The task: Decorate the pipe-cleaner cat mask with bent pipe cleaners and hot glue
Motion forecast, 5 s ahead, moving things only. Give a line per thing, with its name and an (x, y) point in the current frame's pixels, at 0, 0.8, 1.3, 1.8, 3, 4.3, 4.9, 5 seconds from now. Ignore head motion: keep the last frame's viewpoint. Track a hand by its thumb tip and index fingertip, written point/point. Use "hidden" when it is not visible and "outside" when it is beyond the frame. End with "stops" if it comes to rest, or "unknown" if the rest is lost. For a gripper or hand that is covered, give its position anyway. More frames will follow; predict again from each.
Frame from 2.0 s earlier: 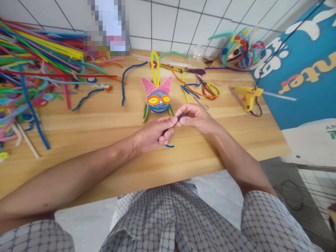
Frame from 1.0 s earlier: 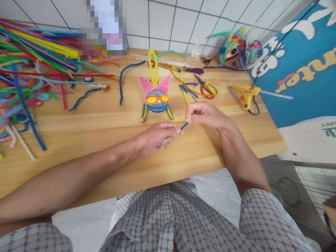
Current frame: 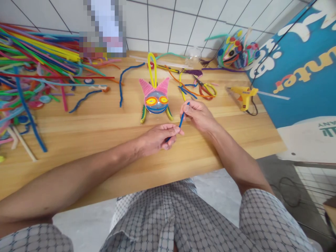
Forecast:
short blue pipe cleaner: (181, 122) (182, 120) (185, 115) (188, 111) (178, 122) (184, 116) (181, 126) (181, 125)
left hand: (185, 128)/(182, 135) (186, 128)/(182, 133) (187, 136)/(182, 138) (185, 129)/(179, 137) (185, 128)/(176, 133) (179, 129)/(175, 136) (184, 122)/(175, 131) (187, 123)/(176, 133)
right hand: (181, 106)/(180, 114) (183, 104)/(184, 114) (188, 97)/(186, 109) (195, 91)/(191, 104) (178, 106)/(179, 117) (187, 95)/(185, 109) (187, 97)/(182, 112) (186, 98)/(181, 114)

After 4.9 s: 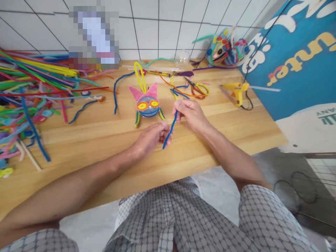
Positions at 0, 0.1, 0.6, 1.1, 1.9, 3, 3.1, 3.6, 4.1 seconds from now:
left hand: (174, 123)/(167, 132) (176, 124)/(169, 134) (170, 117)/(165, 131) (179, 133)/(166, 138) (177, 135)/(177, 135) (179, 137)/(168, 136) (179, 136)/(170, 136) (172, 131)/(169, 140) (174, 132)/(170, 140)
right hand: (172, 99)/(173, 114) (171, 100)/(172, 115) (171, 100)/(172, 114) (172, 99)/(173, 113) (176, 95)/(175, 110) (169, 101)/(171, 115) (168, 101)/(170, 116) (163, 111)/(168, 118) (162, 110)/(167, 118)

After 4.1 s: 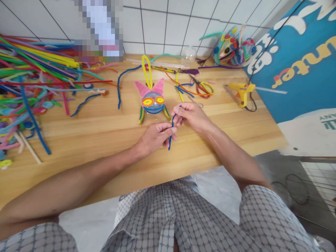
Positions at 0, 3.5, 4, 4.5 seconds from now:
short blue pipe cleaner: (173, 125) (169, 106) stops
right hand: (169, 107)/(172, 115) (181, 100)/(179, 105) (175, 103)/(173, 108) (171, 105)/(170, 104)

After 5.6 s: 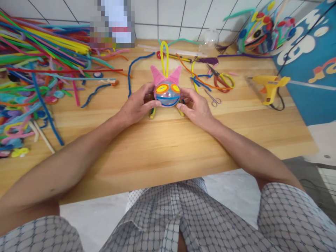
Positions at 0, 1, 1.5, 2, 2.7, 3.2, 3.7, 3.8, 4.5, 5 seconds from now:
left hand: (160, 105)/(162, 85) (162, 107)/(164, 94) (159, 99)/(164, 97) (159, 101)/(162, 100) (158, 100)/(158, 101) (159, 100)/(160, 100) (161, 109)/(161, 100) (164, 112)/(162, 97) (168, 109)/(165, 89) (170, 108)/(167, 87)
right hand: (175, 106)/(174, 91) (176, 101)/(175, 91) (176, 102)/(174, 92) (175, 102)/(174, 92) (175, 102)/(176, 92) (175, 103)/(176, 93) (175, 102)/(176, 93) (175, 101)/(175, 93) (234, 96)/(233, 95) (269, 96)/(285, 95)

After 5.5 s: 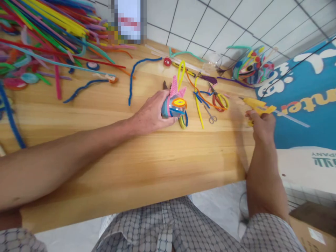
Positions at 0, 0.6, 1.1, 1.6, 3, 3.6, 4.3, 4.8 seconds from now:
yellow hot glue gun: (244, 108) (219, 102) (210, 104) (207, 106) (206, 107) (207, 108) (204, 125) (200, 133)

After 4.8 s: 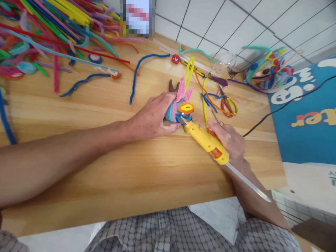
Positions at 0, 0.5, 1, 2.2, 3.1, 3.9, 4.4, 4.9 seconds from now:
yellow hot glue gun: (206, 142) (198, 143) (197, 141) (191, 141) stops
left hand: (176, 124)/(183, 103) (176, 124)/(184, 103) (176, 123)/(183, 102) (177, 124)/(183, 102) (174, 128)/(181, 104) (175, 125)/(176, 109) stops
right hand: (207, 139)/(203, 122) (203, 139)/(197, 126) (202, 138)/(197, 123) (208, 137)/(195, 129) (208, 141)/(193, 130) stops

